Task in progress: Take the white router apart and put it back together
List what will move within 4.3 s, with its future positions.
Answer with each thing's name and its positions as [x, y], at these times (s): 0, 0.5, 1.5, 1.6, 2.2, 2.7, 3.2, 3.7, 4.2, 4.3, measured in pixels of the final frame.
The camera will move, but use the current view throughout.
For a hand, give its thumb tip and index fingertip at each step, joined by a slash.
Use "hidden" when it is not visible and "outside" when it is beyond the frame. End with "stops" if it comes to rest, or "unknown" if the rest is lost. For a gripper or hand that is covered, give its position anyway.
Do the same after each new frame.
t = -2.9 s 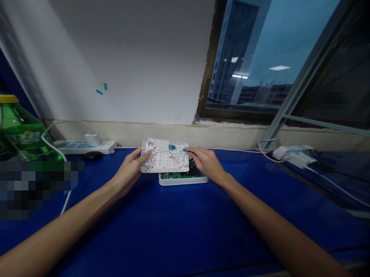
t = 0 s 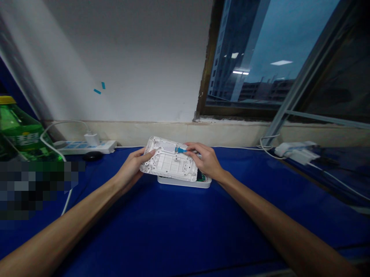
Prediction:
white perforated router cover: [169, 159] [170, 160] [171, 158] [170, 156] [174, 144] [169, 161] [173, 162] [188, 141] stops
white router body with green circuit board: [184, 181] [184, 181] [184, 181] [184, 181] [184, 181] [184, 181] [184, 181] [184, 181] [185, 173] [185, 173]
left hand: [159, 152]/[162, 147] [159, 152]/[162, 147] [161, 151]/[164, 146] [157, 146]/[164, 142] [143, 137]/[159, 141] [156, 153]/[151, 139] [160, 151]/[155, 138] [165, 164]/[165, 163] [170, 189]/[163, 181] [170, 190]/[163, 181]
right hand: [187, 152]/[185, 153] [186, 153]/[185, 154] [187, 153]/[186, 152] [187, 152]/[187, 145] [197, 155]/[195, 152] [190, 178]/[184, 150] [191, 185]/[182, 149] [199, 161]/[199, 139] [198, 155]/[196, 141] [198, 158]/[196, 141]

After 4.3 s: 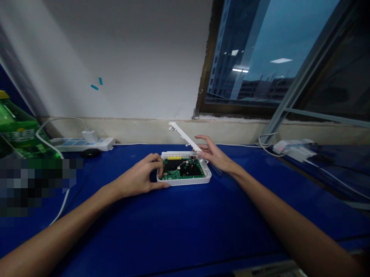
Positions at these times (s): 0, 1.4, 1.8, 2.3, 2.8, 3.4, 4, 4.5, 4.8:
white perforated router cover: [186, 138] [182, 166] stops
white router body with green circuit board: [184, 169] [183, 181] stops
left hand: [169, 186]/[162, 178] [165, 184]/[167, 156] [165, 179]/[167, 155] [162, 169]/[166, 155] [164, 171]/[166, 155] [165, 171]/[167, 155] [164, 171]/[166, 154] [165, 171]/[165, 155] [166, 177]/[165, 154]
right hand: [197, 155]/[195, 138] [201, 180]/[189, 158] [195, 161]/[191, 150] [190, 159]/[184, 140] [186, 160]/[180, 149] [206, 137]/[224, 146] [209, 139]/[226, 146] [234, 130]/[246, 142] [199, 135]/[210, 133]

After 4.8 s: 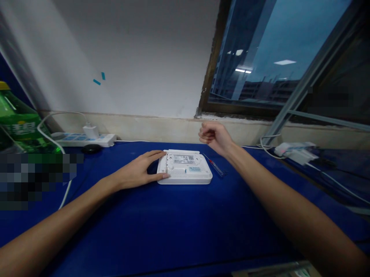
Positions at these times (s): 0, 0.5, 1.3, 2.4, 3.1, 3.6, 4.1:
screwdriver with clear purple and red handle: [216, 168] hidden hidden [219, 167] [232, 143] [235, 141] [219, 146]
metal screwdriver shaft: [206, 157] hidden hidden [208, 157] [213, 152] [217, 148] hidden
left hand: [168, 176]/[167, 152] [167, 182]/[169, 152] [162, 187]/[165, 155] [171, 179]/[173, 154] stops
right hand: [203, 134]/[214, 133] [185, 136]/[195, 134] [167, 142]/[179, 142] [211, 163]/[212, 158] [219, 145]/[218, 145] [227, 143]/[231, 140] [214, 154]/[217, 146]

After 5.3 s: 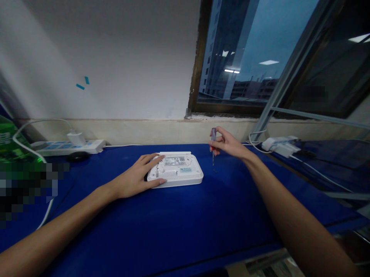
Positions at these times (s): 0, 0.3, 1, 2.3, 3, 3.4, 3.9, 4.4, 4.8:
screwdriver with clear purple and red handle: [213, 138] [208, 133] [202, 139] [210, 145] [205, 141] [203, 142] [204, 143] [203, 145] [199, 145]
metal screwdriver shaft: [213, 159] [196, 150] [193, 153] hidden [199, 163] stops
right hand: [207, 143]/[212, 137] [200, 136]/[206, 132] [195, 141]/[202, 138] [204, 152]/[209, 146] [198, 145]/[204, 140] [196, 148]/[202, 142] [198, 150]/[202, 144] [195, 153]/[201, 146] [189, 152]/[197, 145]

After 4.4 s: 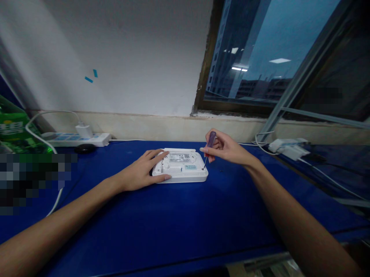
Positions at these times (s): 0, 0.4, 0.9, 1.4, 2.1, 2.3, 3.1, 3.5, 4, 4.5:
screwdriver with clear purple and red handle: [210, 142] [206, 142] [220, 146] [221, 141] [203, 143] [199, 145] [188, 153] [178, 166] [170, 150] [175, 151]
metal screwdriver shaft: [205, 162] [205, 162] [212, 162] [218, 161] [193, 166] [192, 167] hidden hidden [201, 137] [196, 144]
right hand: [202, 151]/[208, 144] [196, 149]/[203, 143] [212, 152]/[218, 148] [212, 145]/[218, 141] [192, 147]/[199, 143] [190, 152]/[197, 147] [187, 164]/[190, 157] [183, 178]/[182, 170] [198, 140]/[203, 137] [191, 143]/[196, 141]

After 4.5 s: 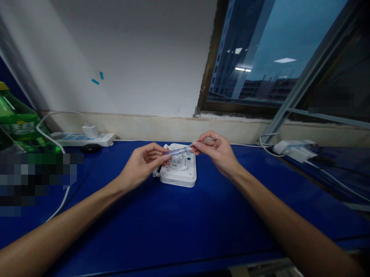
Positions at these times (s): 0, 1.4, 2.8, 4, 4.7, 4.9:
screwdriver with clear purple and red handle: [178, 152] [204, 148] [193, 154] [200, 155] [196, 157] [196, 156]
metal screwdriver shaft: [199, 145] [189, 136] [189, 170] [195, 169] [193, 170] [192, 170]
left hand: [171, 157]/[169, 154] [175, 168]/[175, 164] [177, 182]/[173, 158] [178, 183]/[174, 162] stops
right hand: [194, 144]/[199, 142] [197, 145]/[194, 144] [191, 163]/[183, 151] [193, 151]/[189, 144] stops

